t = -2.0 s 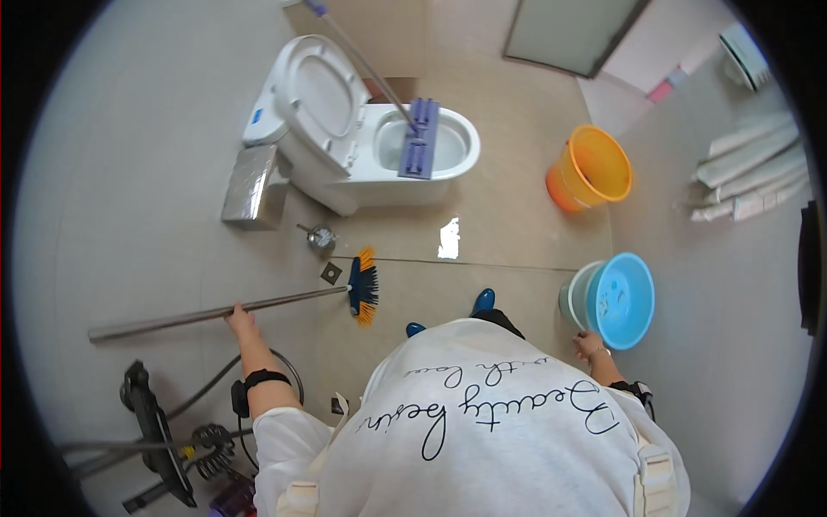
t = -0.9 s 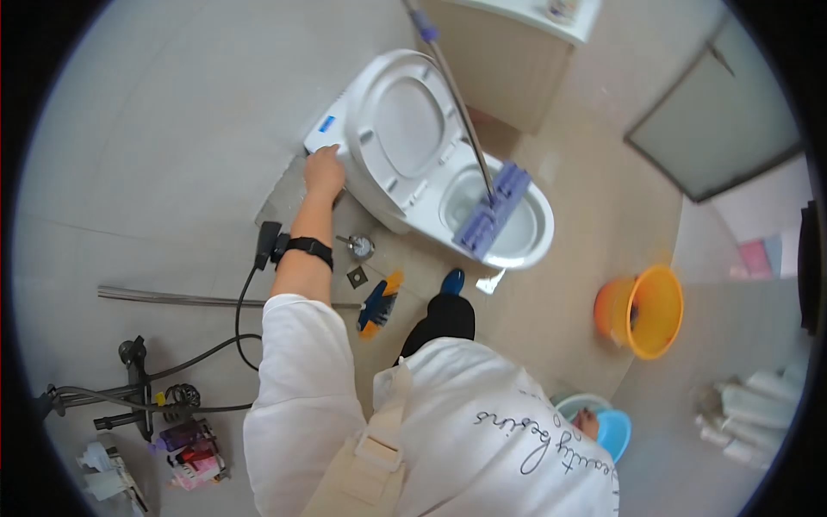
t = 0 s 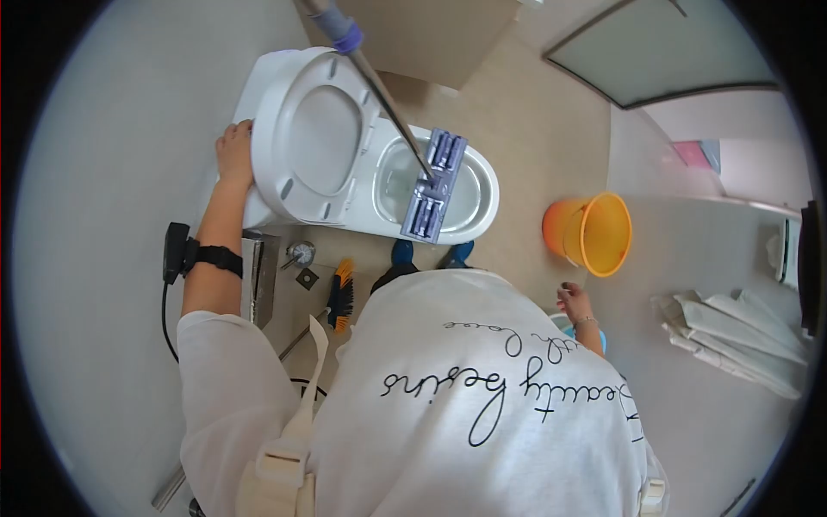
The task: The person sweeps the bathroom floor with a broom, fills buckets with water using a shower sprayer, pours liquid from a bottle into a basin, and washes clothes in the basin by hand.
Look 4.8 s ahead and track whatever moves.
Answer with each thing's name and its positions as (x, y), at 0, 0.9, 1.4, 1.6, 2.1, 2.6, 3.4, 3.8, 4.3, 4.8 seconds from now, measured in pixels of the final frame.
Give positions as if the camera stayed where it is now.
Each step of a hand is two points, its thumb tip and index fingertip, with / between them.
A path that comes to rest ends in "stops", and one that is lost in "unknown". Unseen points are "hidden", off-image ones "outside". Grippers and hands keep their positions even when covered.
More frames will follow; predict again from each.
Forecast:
dark cloth with yellow patches: (578, 231) (578, 231) (578, 231) (578, 231) (578, 231) (571, 215) (583, 228) (591, 209) (617, 230) (619, 224)
left hand: (255, 140)/(253, 127) (447, 227)/(433, 216) (547, 225)/(539, 216) (577, 209)/(572, 201) (589, 213)/(585, 201) (588, 214)/(581, 206) (587, 212)/(580, 204) (585, 213)/(582, 205) (577, 213)/(570, 203) (532, 156)/(518, 145)
right hand: (562, 289)/(564, 284) (596, 311)/(593, 312) (619, 284)/(617, 282) (616, 271)/(616, 267) (576, 237)/(579, 233) (574, 213)/(574, 208) (570, 225)/(567, 228) (588, 221)/(584, 220) (620, 242)/(617, 245) (630, 241)/(628, 241)

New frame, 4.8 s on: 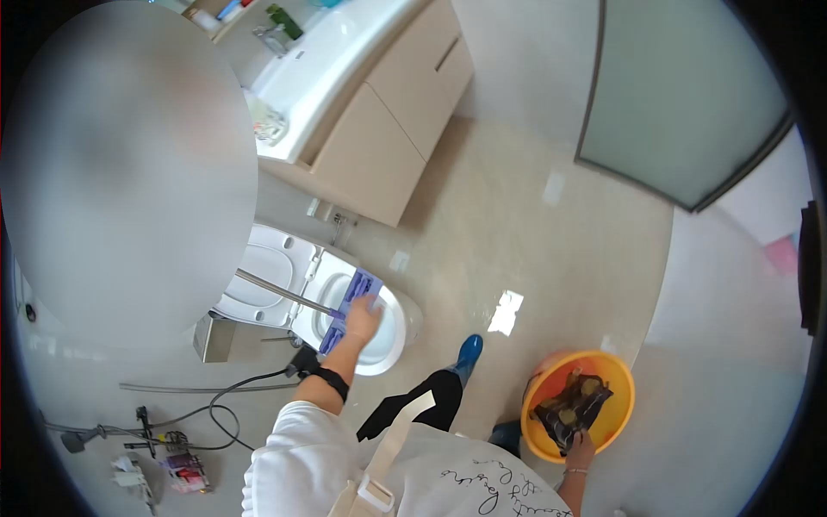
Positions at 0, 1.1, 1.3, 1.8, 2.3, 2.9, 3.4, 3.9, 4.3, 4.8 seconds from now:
dark cloth with yellow patches: (572, 407) (568, 446) (568, 451) (565, 449) (560, 432) (548, 429) (549, 438) (550, 439) (554, 437) (571, 393)
clear plastic bottle with white cap: hidden (464, 269) (529, 384) (540, 409) (534, 418) (535, 412) (538, 422) (538, 417) (540, 412) (500, 261)
left hand: (381, 309)/(370, 295) (462, 308)/(459, 264) (505, 398)/(523, 364) (522, 423)/(530, 394) (514, 430)/(527, 399) (514, 423)/(529, 392) (519, 431)/(530, 402) (518, 425)/(528, 397) (514, 424)/(527, 394) (495, 303)/(479, 249)
right hand: (581, 435)/(584, 432) (595, 468)/(597, 462) (595, 477)/(597, 472) (595, 486)/(598, 479) (584, 487)/(588, 479) (573, 493)/(576, 489) (580, 496)/(583, 488) (581, 498)/(585, 490) (585, 494)/(591, 485) (573, 479)/(576, 476)

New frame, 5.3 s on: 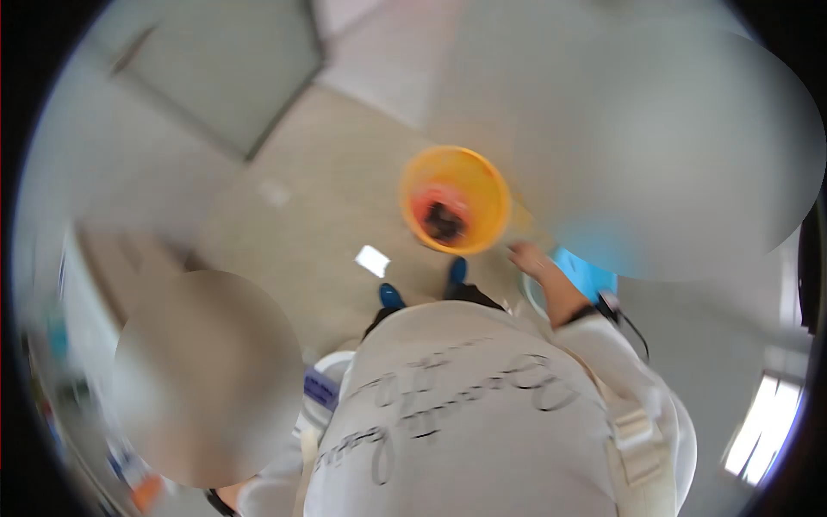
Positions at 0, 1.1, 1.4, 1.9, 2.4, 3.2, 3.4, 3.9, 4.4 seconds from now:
orange plastic bucket: (455, 200) (455, 200) (461, 176) (513, 192) (575, 235) (613, 258) (629, 265) (635, 267) (641, 266)
left hand: (168, 402)/(147, 395) (433, 213)/(419, 217) (433, 205)/(430, 209) (486, 187)/(481, 178) (586, 240)/(587, 236) (654, 273)/(651, 273) (659, 276)/(655, 275) (667, 280)/(662, 279) (670, 284)/(662, 277)
right hand: (511, 255)/(510, 248) (561, 276)/(554, 277) (565, 276)/(561, 276) (528, 258)/(537, 266) (563, 294)/(565, 291) (568, 298)/(561, 287) (589, 300)/(580, 295) (586, 299)/(584, 299) (589, 300)/(587, 298)

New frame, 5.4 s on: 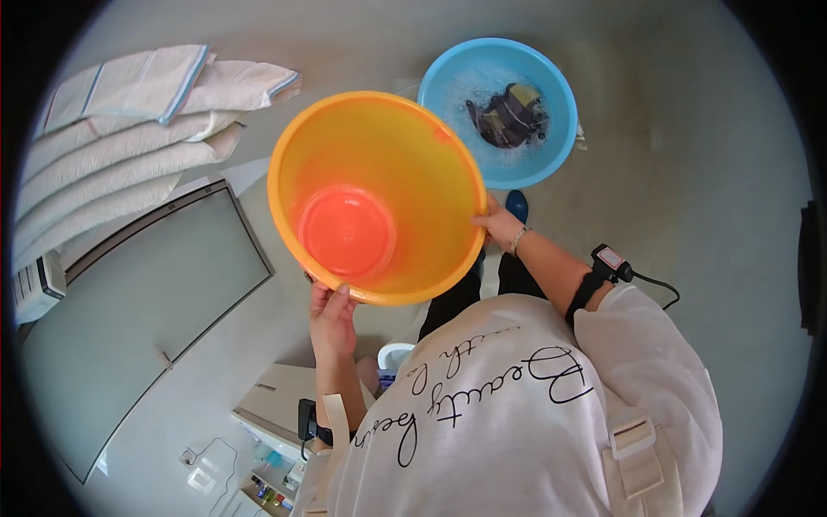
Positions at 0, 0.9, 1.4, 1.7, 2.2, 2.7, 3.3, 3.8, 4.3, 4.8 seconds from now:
orange plastic bucket: (377, 198) (634, 90) (716, 263) (721, 298) (707, 302) (704, 304) (701, 300) (701, 297) stops
left hand: (342, 286)/(340, 274) (603, 51)/(610, 54) (733, 239)/(732, 242) (735, 288)/(734, 289) (727, 306)/(727, 305) (724, 310)/(724, 309) (721, 307)/(721, 305) stops
right hand: (471, 218)/(473, 192) (613, 158)/(616, 156) (711, 332)/(714, 351) (708, 344)/(712, 361) (706, 350)/(711, 359) (703, 348)/(708, 359) (703, 335)/(703, 348) (709, 336)/(708, 346) (722, 355)/(723, 352) (724, 360)/(723, 361)

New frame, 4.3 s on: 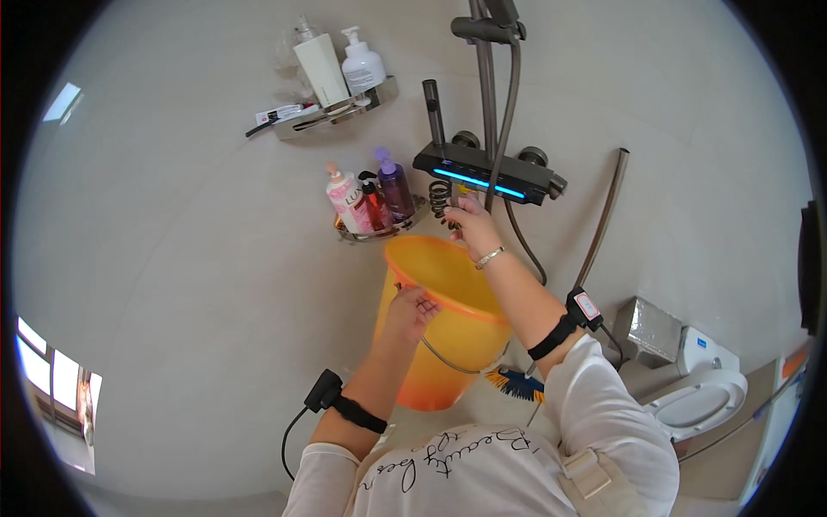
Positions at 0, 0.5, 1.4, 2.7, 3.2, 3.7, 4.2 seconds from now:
orange plastic bucket: (446, 319) (437, 316) (440, 318) (316, 414) (347, 497) (373, 508) (362, 515)
left hand: (421, 285)/(421, 286) (419, 286)/(422, 286) (412, 301)/(416, 298) (297, 421)/(303, 423) (305, 485)/(306, 485) (300, 483)/(307, 483) (298, 493)/(302, 492)
right hand: (449, 210)/(446, 207) (450, 200)/(450, 193) (450, 206)/(451, 197) (349, 405)/(354, 411) (351, 466)/(354, 460) (349, 470)/(358, 469) (350, 478)/(360, 475)

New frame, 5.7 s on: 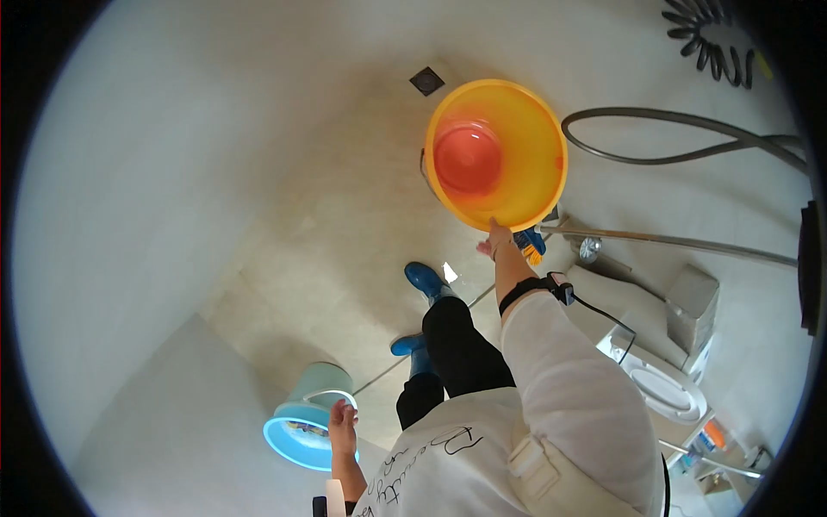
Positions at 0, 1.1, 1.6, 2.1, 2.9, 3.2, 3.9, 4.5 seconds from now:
orange plastic bucket: (495, 155) (427, 316) stops
dark cloth with yellow patches: (390, 516) (390, 516) (325, 430) (325, 442) (320, 436) (309, 470) (309, 409) (300, 456)
left hand: (350, 408)/(346, 401) (334, 459)/(336, 454) (319, 448)/(317, 434) (315, 457)/(314, 451) (339, 470)/(340, 478) (340, 474)/(344, 473) (344, 471)/(349, 469) (350, 467)/(354, 465)
right hand: (487, 219)/(489, 224) (297, 440)/(288, 428) (314, 452)/(310, 450) (307, 461)/(304, 456) (310, 434)/(305, 435) (295, 469)/(302, 471) (327, 443)/(326, 439) (274, 432)/(271, 429)

